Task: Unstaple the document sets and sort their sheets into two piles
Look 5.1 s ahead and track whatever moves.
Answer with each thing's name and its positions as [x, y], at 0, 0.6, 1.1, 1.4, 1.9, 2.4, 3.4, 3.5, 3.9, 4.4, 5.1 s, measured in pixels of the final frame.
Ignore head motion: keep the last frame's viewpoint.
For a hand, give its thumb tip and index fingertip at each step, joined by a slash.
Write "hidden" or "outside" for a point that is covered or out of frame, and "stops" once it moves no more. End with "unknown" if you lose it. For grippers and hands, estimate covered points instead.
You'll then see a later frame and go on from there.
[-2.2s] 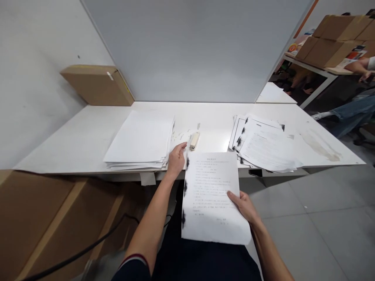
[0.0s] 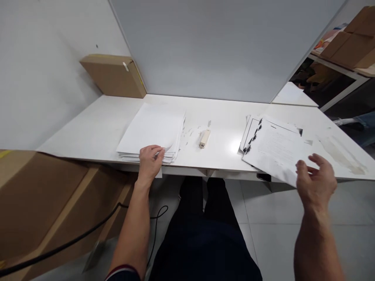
blank white paper set: [154, 129] [154, 128] [166, 145] [198, 177] [208, 167] [212, 135] [216, 146] [215, 157] [211, 143] [219, 193] [223, 189]
left hand: [164, 151]/[164, 150] [170, 152]/[170, 150] [183, 172]/[186, 171] [212, 212]/[212, 206] [182, 164]/[184, 161] [182, 137]/[184, 129] [186, 151]/[178, 138] [187, 153]/[184, 146] [178, 146]/[174, 143] [194, 158]/[187, 143] [198, 148]/[201, 140]
right hand: [297, 162]/[312, 153] [224, 183]/[221, 175] [219, 175]/[211, 174] [217, 176]/[215, 173] [230, 175]/[227, 170] [232, 147]/[230, 141] [248, 136]/[244, 142] [246, 141]/[241, 147] [253, 140]/[253, 146] [235, 191]/[231, 190] [239, 190]/[237, 191]

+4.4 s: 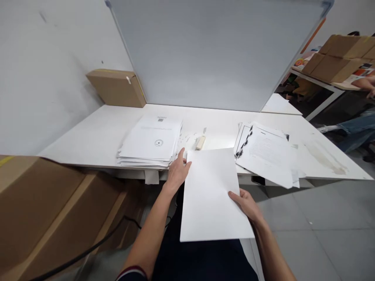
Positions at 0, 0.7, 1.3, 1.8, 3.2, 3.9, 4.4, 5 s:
blank white paper set: [213, 192] [217, 191] [223, 187] hidden [273, 151] stops
paper set with QR code and stamp: [152, 138] [152, 138] [152, 138] [152, 138] [152, 136] [152, 136] [154, 137] [180, 168]
left hand: [190, 162]/[183, 148] [194, 153]/[197, 145] [192, 154]/[197, 145] [193, 155]/[196, 146] [157, 150]/[159, 148] [170, 155]/[170, 153] [165, 149]/[164, 151] [205, 195]/[203, 200]
right hand: [229, 191]/[225, 192] [233, 191]/[231, 192] [240, 189]/[238, 189] unknown

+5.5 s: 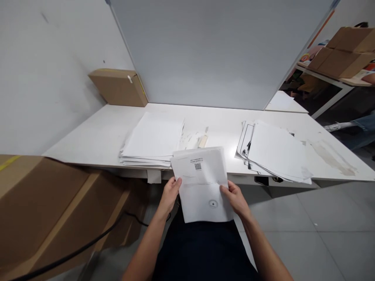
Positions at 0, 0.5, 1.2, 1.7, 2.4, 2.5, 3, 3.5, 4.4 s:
paper set with QR code and stamp: [202, 185] [220, 126] [218, 130] [215, 137] [227, 198] [227, 195] [231, 193] [229, 188] [280, 154]
left hand: [179, 177]/[180, 176] [184, 133]/[186, 133] [187, 132]/[190, 130] [185, 133]/[186, 132] [193, 151]/[197, 142] [194, 151]/[198, 143] [195, 152]/[199, 143] [194, 154]/[203, 145] [173, 155]/[173, 149]
right hand: [222, 185]/[218, 181] [242, 143]/[240, 138] [234, 143]/[231, 138] [234, 153]/[231, 152] [242, 193]/[238, 189] [242, 191]/[237, 187] [246, 189]/[241, 185] [243, 185]/[240, 182] [295, 155]/[300, 155]

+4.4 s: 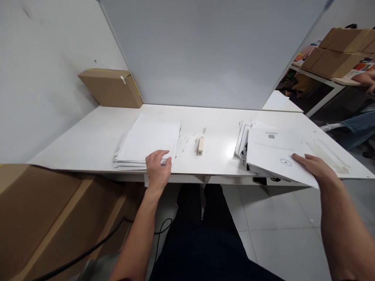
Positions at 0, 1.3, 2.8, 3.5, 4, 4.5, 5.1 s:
paper set with QR code and stamp: [278, 155] [272, 147] stops
blank white sheet: [150, 139] [221, 152] [241, 169] hidden hidden hidden hidden
sheet with QR code and stamp: hidden [149, 135] [210, 151] [216, 114] [213, 85] [238, 84] [212, 111]
left hand: [171, 158]/[171, 152] [161, 167]/[162, 161] [231, 183]/[233, 184] [190, 113]/[192, 109] [175, 91]/[177, 95] [185, 104]/[187, 109] [191, 109]/[193, 106]
right hand: [292, 155]/[298, 156] [231, 162]/[232, 162] [246, 165]/[233, 169] [237, 131]/[234, 135] [215, 103]/[217, 102] [229, 116]/[228, 115] [220, 117]/[220, 116]

